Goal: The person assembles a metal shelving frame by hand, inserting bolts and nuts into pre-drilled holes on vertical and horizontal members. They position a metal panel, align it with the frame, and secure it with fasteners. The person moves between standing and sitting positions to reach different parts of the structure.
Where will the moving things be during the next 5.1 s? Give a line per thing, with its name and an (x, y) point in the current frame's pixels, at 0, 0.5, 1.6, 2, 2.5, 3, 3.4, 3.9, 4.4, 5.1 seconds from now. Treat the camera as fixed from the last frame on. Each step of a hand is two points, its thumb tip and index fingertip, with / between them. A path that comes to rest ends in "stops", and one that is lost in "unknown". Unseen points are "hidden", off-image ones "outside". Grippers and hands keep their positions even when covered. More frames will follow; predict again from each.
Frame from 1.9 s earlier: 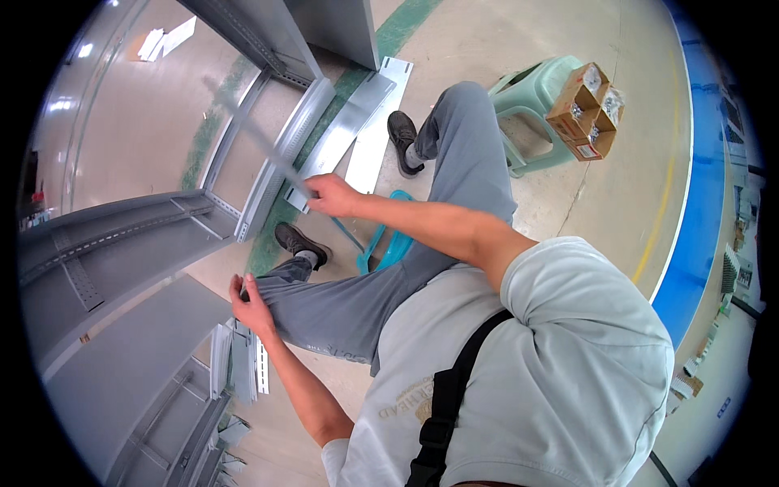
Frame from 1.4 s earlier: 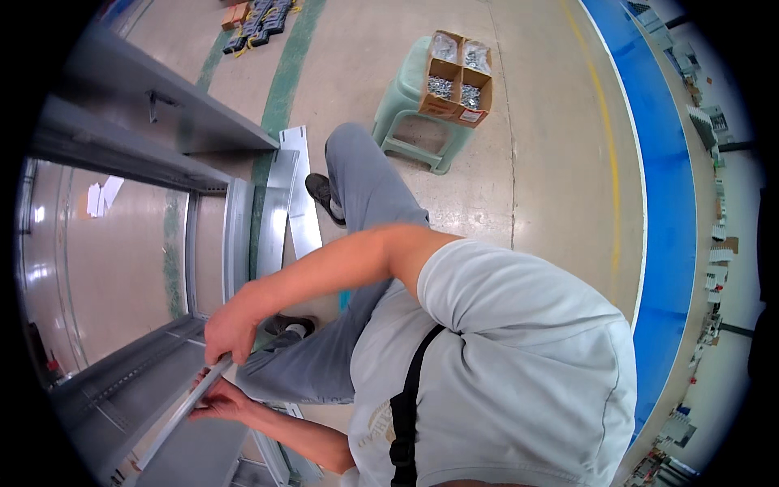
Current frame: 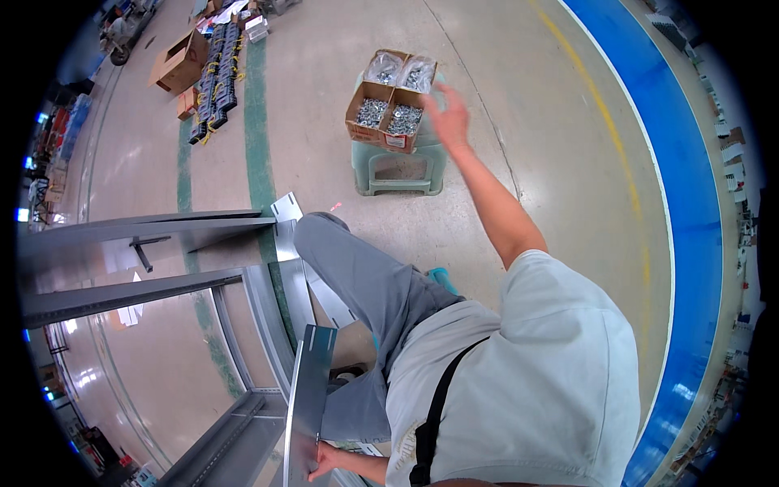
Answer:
slotted metal panel: (306, 412) (305, 414) (333, 406) (332, 404) (331, 411) (332, 401) (343, 388) (343, 387) (331, 420) (331, 420)
pale green plastic stool: (399, 156) (403, 154) (374, 214) stops
left hand: (303, 478)/(293, 450) (299, 483)/(288, 455) (333, 477)/(326, 452) (352, 468)/(335, 446) (345, 454)/(333, 445) (347, 454)/(339, 438) (352, 440)/(350, 423) (363, 440)/(369, 424) (371, 443)/(379, 429) (310, 385)/(291, 379)
right hand: (422, 101)/(439, 87) (444, 114)/(446, 127) (368, 127)/(372, 121) (370, 130)/(370, 123) (365, 132)/(368, 124) (369, 131)/(371, 121) (372, 128)/(375, 120) (378, 122)/(380, 118) (376, 122)/(376, 119) (293, 374)/(284, 371)

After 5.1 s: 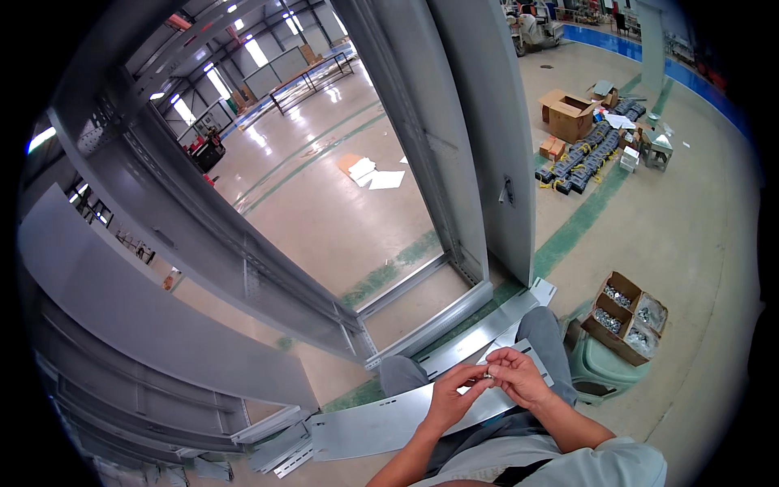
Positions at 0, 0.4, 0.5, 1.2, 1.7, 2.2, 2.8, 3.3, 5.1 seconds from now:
small steel bolt: (487, 375) (474, 389) (484, 407) (492, 427) (494, 425) (487, 421) (476, 420) (468, 415) (467, 417)
small steel nut: (491, 375) (477, 389) (487, 405) (494, 425) (496, 423) (491, 418) (479, 419) (472, 415) (470, 416)
left hand: (491, 384)/(491, 368) (478, 397)/(473, 388) (487, 410)/(483, 400) (494, 435)/(492, 420) (492, 431)/(490, 417) (488, 429)/(483, 415) (475, 431)/(474, 420) (464, 426)/(460, 416) (465, 423)/(463, 415)
right hand: (496, 367)/(490, 359) (482, 384)/(486, 397) (490, 397)/(493, 409) (498, 425)/(499, 425) (500, 418)/(499, 426) (494, 416)/(490, 417) (484, 421)/(480, 418) (496, 398)/(479, 413) (478, 411)/(472, 414)

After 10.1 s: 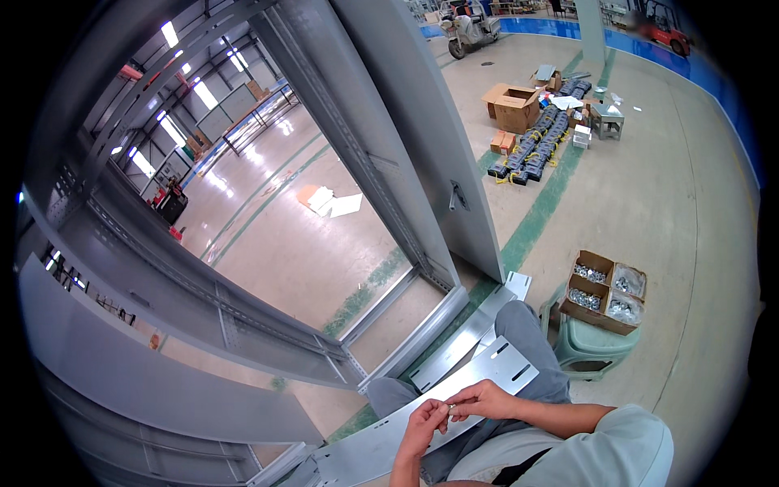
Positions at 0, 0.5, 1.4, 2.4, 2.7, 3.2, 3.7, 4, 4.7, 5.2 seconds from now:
slotted metal panel: (405, 419) (405, 419) (405, 419) (405, 419) (425, 421) (427, 423) (444, 409) (435, 401) (408, 410) (410, 384)
small steel bolt: (448, 408) (448, 412) (446, 412) (444, 415) (415, 404) (399, 392) (414, 389) hidden hidden hidden
small steel nut: (452, 408) (451, 412) (450, 412) (450, 415) (468, 406) hidden hidden hidden hidden hidden
left hand: (444, 405)/(447, 412) (444, 409)/(448, 421) (442, 412)/(448, 422) (433, 413)/(445, 428) (409, 403)/(408, 405) (398, 391)/(395, 398) (410, 387)/(405, 392) (372, 389)/(365, 390) (355, 407)/(354, 414) (358, 384)/(355, 391)
right hand: (455, 410)/(445, 404) (456, 415)/(444, 408) (456, 419)/(445, 409) (457, 416)/(445, 409) (473, 401)/(462, 406) (477, 421)/(475, 434) (478, 440)/(479, 449) (471, 443)/(475, 449) (466, 430)/(468, 438) (440, 412)/(445, 421)

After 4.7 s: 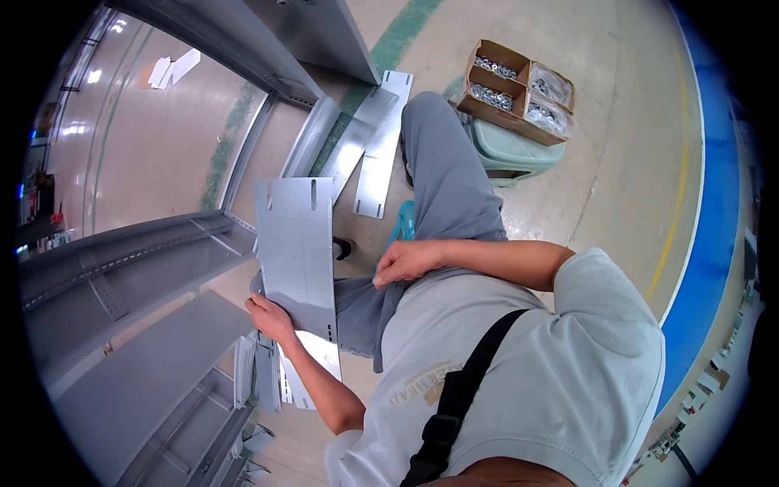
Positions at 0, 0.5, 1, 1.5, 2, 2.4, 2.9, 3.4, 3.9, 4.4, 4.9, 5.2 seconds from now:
slotted metal panel: (301, 286) (288, 269) (166, 96) hidden hidden hidden hidden hidden hidden hidden hidden hidden
left hand: (253, 293)/(258, 298) (238, 274)/(241, 279) (131, 52)/(123, 71) unknown
right hand: (377, 283)/(385, 289) (339, 271)/(349, 277) (253, 114)/(263, 119) (72, 89)/(84, 86) unknown

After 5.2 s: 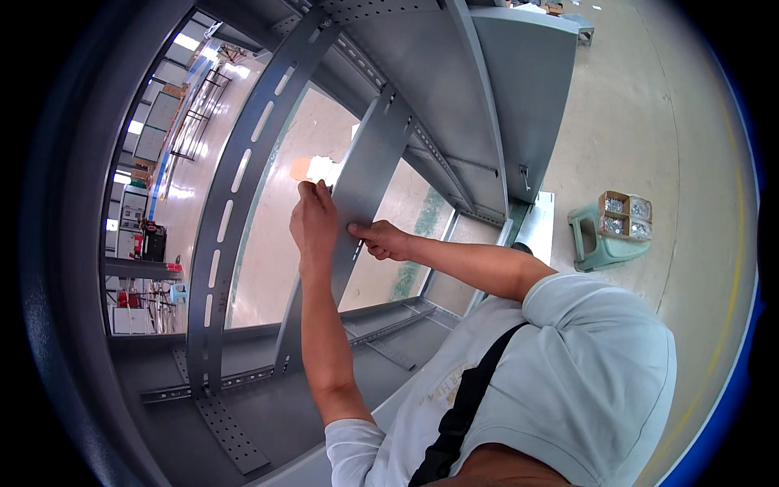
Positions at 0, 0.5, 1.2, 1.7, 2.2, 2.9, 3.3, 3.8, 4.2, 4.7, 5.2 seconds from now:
small steel bolt: (329, 187) (324, 188) (325, 185) (325, 185) (324, 187) (331, 152) hidden hidden hidden hidden hidden
left hand: (320, 184)/(316, 194) (316, 183)/(315, 194) (318, 182)/(313, 191) (318, 181)/(313, 189) (317, 183)/(313, 191) (328, 144)/(328, 154) (364, 100)/(371, 99) (362, 93)/(367, 88) (363, 95)/(370, 91) (366, 97)/(372, 88) (352, 94)/(363, 95)
right hand: (351, 226)/(376, 235) (350, 227)/(375, 235) (348, 228)/(373, 236) (348, 228)/(371, 238) (347, 228)/(372, 238) (346, 228)/(362, 242) stops

